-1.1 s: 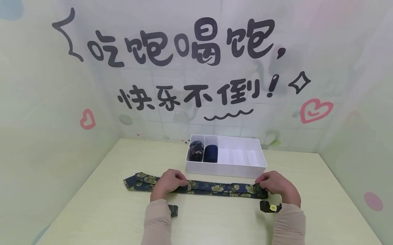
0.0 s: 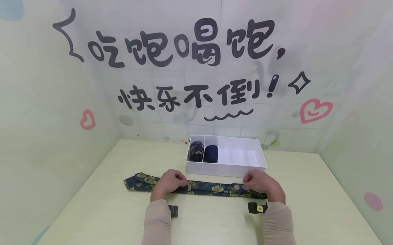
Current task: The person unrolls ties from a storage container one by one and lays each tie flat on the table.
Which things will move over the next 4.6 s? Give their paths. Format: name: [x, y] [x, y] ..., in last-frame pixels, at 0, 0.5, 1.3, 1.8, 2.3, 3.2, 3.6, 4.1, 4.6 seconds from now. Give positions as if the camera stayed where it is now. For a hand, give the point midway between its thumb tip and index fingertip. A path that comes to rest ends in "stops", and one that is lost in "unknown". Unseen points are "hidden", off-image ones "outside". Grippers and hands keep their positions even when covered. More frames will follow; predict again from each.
right hand: [238, 185] [244, 185] [255, 188] [262, 188] [265, 188] [259, 192] [263, 189] [280, 187] [285, 189]

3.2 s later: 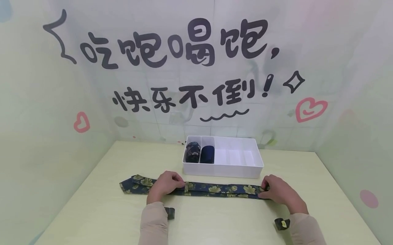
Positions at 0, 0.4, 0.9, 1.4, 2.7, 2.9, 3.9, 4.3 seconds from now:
right hand: [256, 192] [259, 189] [276, 186] [282, 188] [272, 190] [274, 190] [291, 191] [290, 192]

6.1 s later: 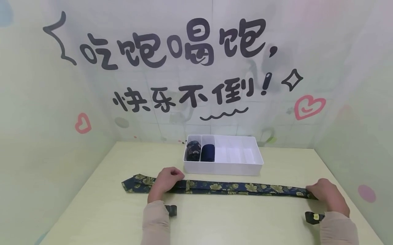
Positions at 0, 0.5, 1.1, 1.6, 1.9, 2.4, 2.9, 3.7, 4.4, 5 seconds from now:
plain navy blue tie: [208, 152] [208, 152] [208, 152] [208, 152] [208, 152] [207, 153] [205, 154] [206, 152] [206, 145] [211, 164]
left hand: [177, 175] [174, 155] [187, 148] [188, 149] [187, 148] stops

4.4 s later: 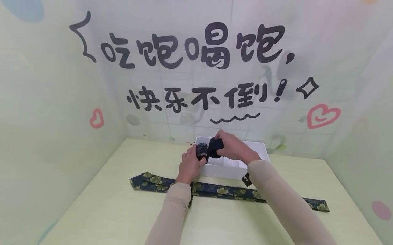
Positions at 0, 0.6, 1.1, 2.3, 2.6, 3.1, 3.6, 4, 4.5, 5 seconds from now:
plain navy blue tie: [216, 148] [220, 167] [221, 198] [222, 209] [222, 209] [222, 210] [223, 211] [223, 211] stops
left hand: [195, 151] [194, 150] [194, 151] [197, 151] [200, 174] [203, 209] [206, 209] stops
right hand: [211, 145] [215, 163] [215, 194] [215, 211] [215, 211] [215, 212] [215, 214] [215, 215] [214, 216] [211, 211]

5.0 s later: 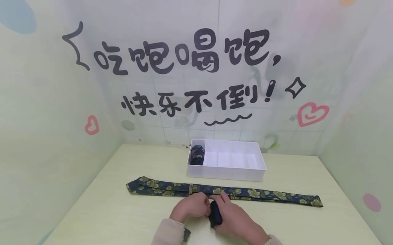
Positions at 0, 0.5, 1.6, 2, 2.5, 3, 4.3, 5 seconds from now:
plain navy blue tie: [216, 213] [216, 216] [227, 216] [227, 216] [227, 216] [221, 216] [223, 217] [235, 219]
right hand: [206, 211] [209, 216] [225, 216] [224, 217] [224, 215] [213, 216] [219, 220] [247, 220]

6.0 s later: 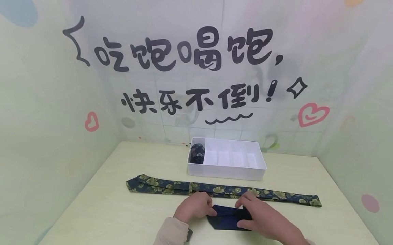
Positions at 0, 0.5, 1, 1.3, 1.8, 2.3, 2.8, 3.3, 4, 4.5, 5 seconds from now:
plain navy blue tie: [230, 218] [228, 218] [231, 219] [236, 219] [244, 219] [245, 219] [241, 219] [238, 219] [242, 220] [251, 221] [253, 221]
right hand: [231, 217] [235, 223] [239, 220] [247, 216] [267, 217] [268, 221] [254, 216] [254, 220] [262, 218] [284, 219] [287, 223]

